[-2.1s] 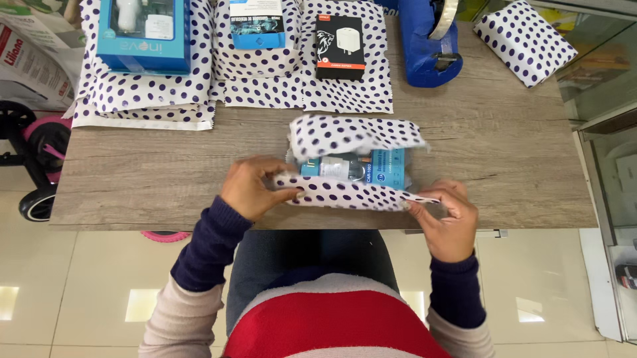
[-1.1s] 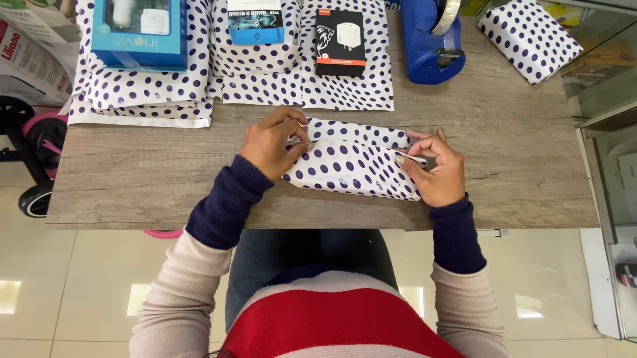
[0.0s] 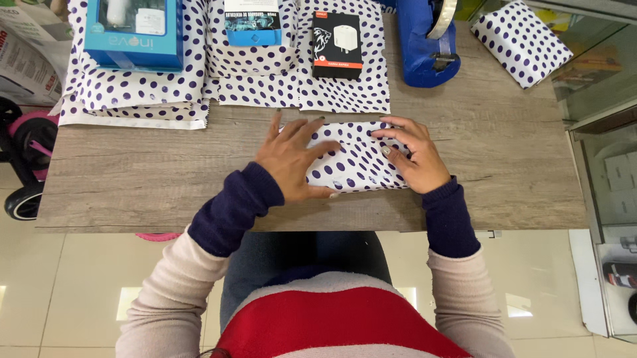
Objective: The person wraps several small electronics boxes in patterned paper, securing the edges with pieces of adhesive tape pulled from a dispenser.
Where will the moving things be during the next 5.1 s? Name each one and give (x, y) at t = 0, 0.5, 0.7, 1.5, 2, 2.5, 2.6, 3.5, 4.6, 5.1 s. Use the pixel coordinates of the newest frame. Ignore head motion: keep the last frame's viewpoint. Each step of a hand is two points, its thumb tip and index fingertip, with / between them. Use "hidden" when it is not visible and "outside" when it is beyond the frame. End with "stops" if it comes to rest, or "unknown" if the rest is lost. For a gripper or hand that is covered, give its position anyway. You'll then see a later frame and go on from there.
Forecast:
polka-dot wrapping paper: (350, 157) (348, 150) (353, 156) (350, 157) (346, 158) (372, 164) stops
left hand: (336, 194)/(329, 147) (336, 192)/(326, 148) (343, 187)/(327, 149) (340, 165)/(331, 167) (335, 166)/(333, 159) (338, 161)/(367, 97) (344, 151)/(386, 87) (416, 71)/(415, 60) (420, 70)/(413, 59) (446, 58)/(414, 57)
right hand: (385, 147)/(374, 133) (409, 134)/(402, 121) (447, 105)/(448, 96) (356, 187)/(360, 150) (399, 96)/(403, 79) (455, 46)/(456, 50) (445, 47)/(444, 50) (441, 61)/(444, 59) (445, 71)/(443, 88) (440, 71)/(432, 96)

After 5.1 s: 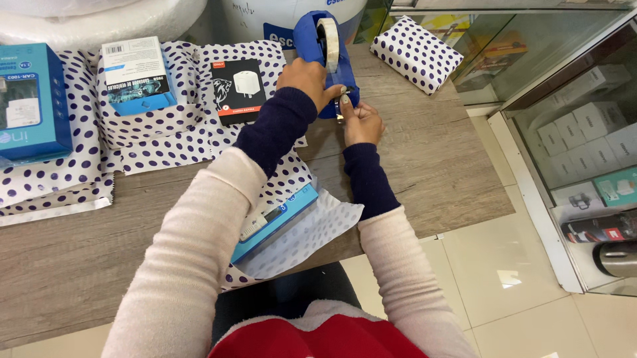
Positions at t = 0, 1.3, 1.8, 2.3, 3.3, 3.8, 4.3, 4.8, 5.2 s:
polka-dot wrapping paper: (284, 216) (284, 216) (284, 216) (284, 216) (284, 216) (273, 221) (257, 212) (255, 213) (248, 214)
piece of clear tape: (340, 111) (315, 113) (319, 130) (318, 134) hidden hidden hidden hidden hidden
left hand: (345, 86)/(317, 90) (309, 113)/(306, 109) (314, 128)/(317, 128) (314, 131)/(317, 131) (271, 154)/(262, 162) (281, 320)/(274, 280) (231, 255)/(225, 253) (220, 236)/(215, 236) (203, 240)/(202, 238)
right hand: (343, 99)/(344, 122) (339, 108)/(329, 97) (312, 131)/(315, 110) (310, 135)/(314, 114) (382, 108)/(376, 107) (414, 126)/(415, 114) (367, 229)/(367, 215) (271, 205)/(274, 165) (256, 214)/(258, 145)

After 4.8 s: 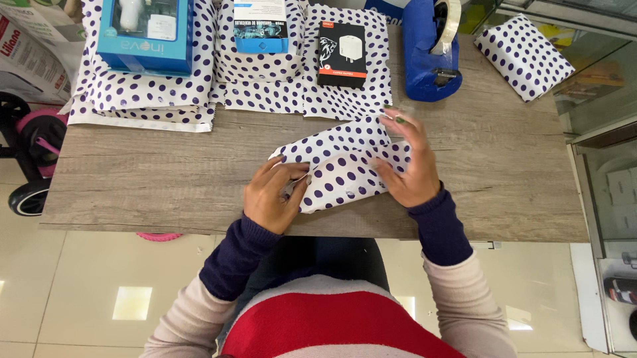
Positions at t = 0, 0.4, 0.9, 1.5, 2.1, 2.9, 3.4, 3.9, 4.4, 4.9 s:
polka-dot wrapping paper: (343, 166) (331, 168) (332, 168) (335, 163) (327, 172) (337, 155) (337, 153) (337, 153) (341, 154) (339, 160)
left hand: (309, 178)/(306, 176) (293, 178)/(295, 175) (317, 180)/(321, 159) (327, 209)/(313, 162) (310, 167)/(301, 139) (312, 160)/(292, 125) (317, 164)/(290, 113) (311, 150)/(286, 109) (309, 146)/(292, 109) (325, 159)/(300, 126)
right hand: (376, 158)/(394, 118) (343, 168)/(366, 101) (341, 161)/(361, 100) (350, 195)/(360, 118) (349, 190)/(357, 120) (366, 161)/(431, 108) (358, 160)/(428, 114) (354, 161)/(426, 114) (343, 170)/(421, 112) (335, 171)/(413, 121)

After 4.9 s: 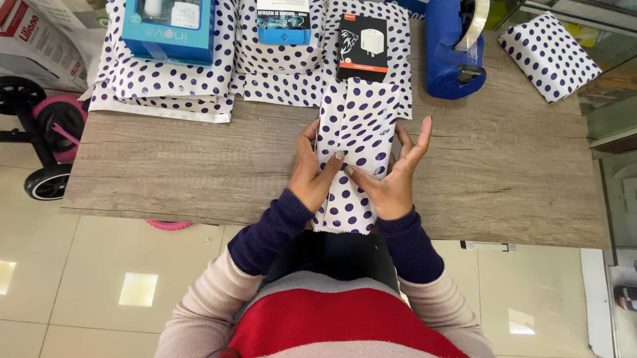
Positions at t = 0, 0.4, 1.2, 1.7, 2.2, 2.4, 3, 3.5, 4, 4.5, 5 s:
polka-dot wrapping paper: (353, 157) (352, 160) (348, 165) (347, 167) (346, 168) (347, 168) (346, 165) stops
left hand: (340, 155)/(317, 121) (327, 157)/(321, 124) (322, 158)/(333, 137) (325, 161)/(324, 160) (336, 218)/(327, 195) (333, 213)/(328, 194) (333, 168)/(335, 147) stops
right hand: (350, 168)/(433, 119) (347, 166)/(426, 122) (337, 176)/(394, 109) (329, 179)/(373, 107) (332, 181)/(375, 105) (332, 179)/(375, 104) (333, 169)/(364, 98) (341, 121)/(342, 121) (337, 125)/(337, 124) (335, 131)/(331, 121) (337, 136)/(331, 118)

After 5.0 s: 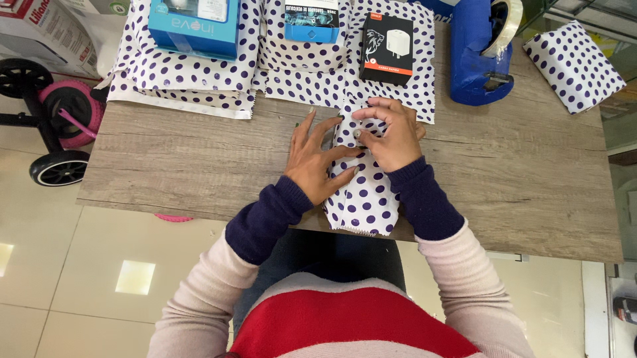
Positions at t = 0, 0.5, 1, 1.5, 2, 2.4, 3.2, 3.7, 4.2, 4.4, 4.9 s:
polka-dot wrapping paper: (365, 164) (366, 165) (366, 165) (365, 165) (368, 170) (375, 177) stops
left hand: (355, 169)/(359, 153) (354, 169)/(358, 154) (355, 169)/(359, 153) (354, 168)/(359, 153) (356, 167)/(357, 151) (445, 121)/(450, 105) (473, 85)/(470, 72) (475, 85)/(470, 74) (497, 75)/(470, 76) stops
right hand: (360, 137)/(355, 119) (362, 137)/(360, 128) (372, 135)/(361, 128) (382, 132)/(364, 133) (448, 103)/(467, 80) (520, 69)/(509, 74) (506, 94)/(498, 96) (505, 100)/(493, 104) (494, 87)/(486, 115) (494, 88)/(483, 115) (495, 88)/(480, 114)

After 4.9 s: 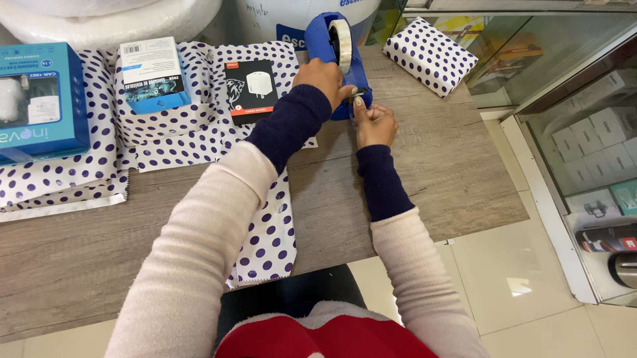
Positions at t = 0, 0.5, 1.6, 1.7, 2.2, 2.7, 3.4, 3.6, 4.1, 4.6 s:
polka-dot wrapping paper: (266, 223) (266, 223) (266, 223) (266, 223) (266, 223) (266, 223) (258, 212) stops
piece of clear tape: (353, 107) (350, 110) (291, 144) (290, 154) (286, 180) hidden hidden hidden (235, 235) (232, 228)
left hand: (356, 86)/(331, 94) (356, 85)/(333, 91) (291, 150)/(284, 138) (288, 162)/(285, 152) (282, 185)/(284, 176) (253, 203)/(225, 195) (249, 297)/(243, 257) (245, 296)/(239, 262) stops
right hand: (356, 98)/(356, 124) (354, 98)/(360, 118) (317, 138)/(321, 113) (297, 164)/(302, 134) (280, 182)/(286, 164) (321, 192)/(328, 196) (243, 221)/(237, 170) (234, 227)/(227, 208) (234, 237)/(241, 235) (231, 234)/(240, 233)

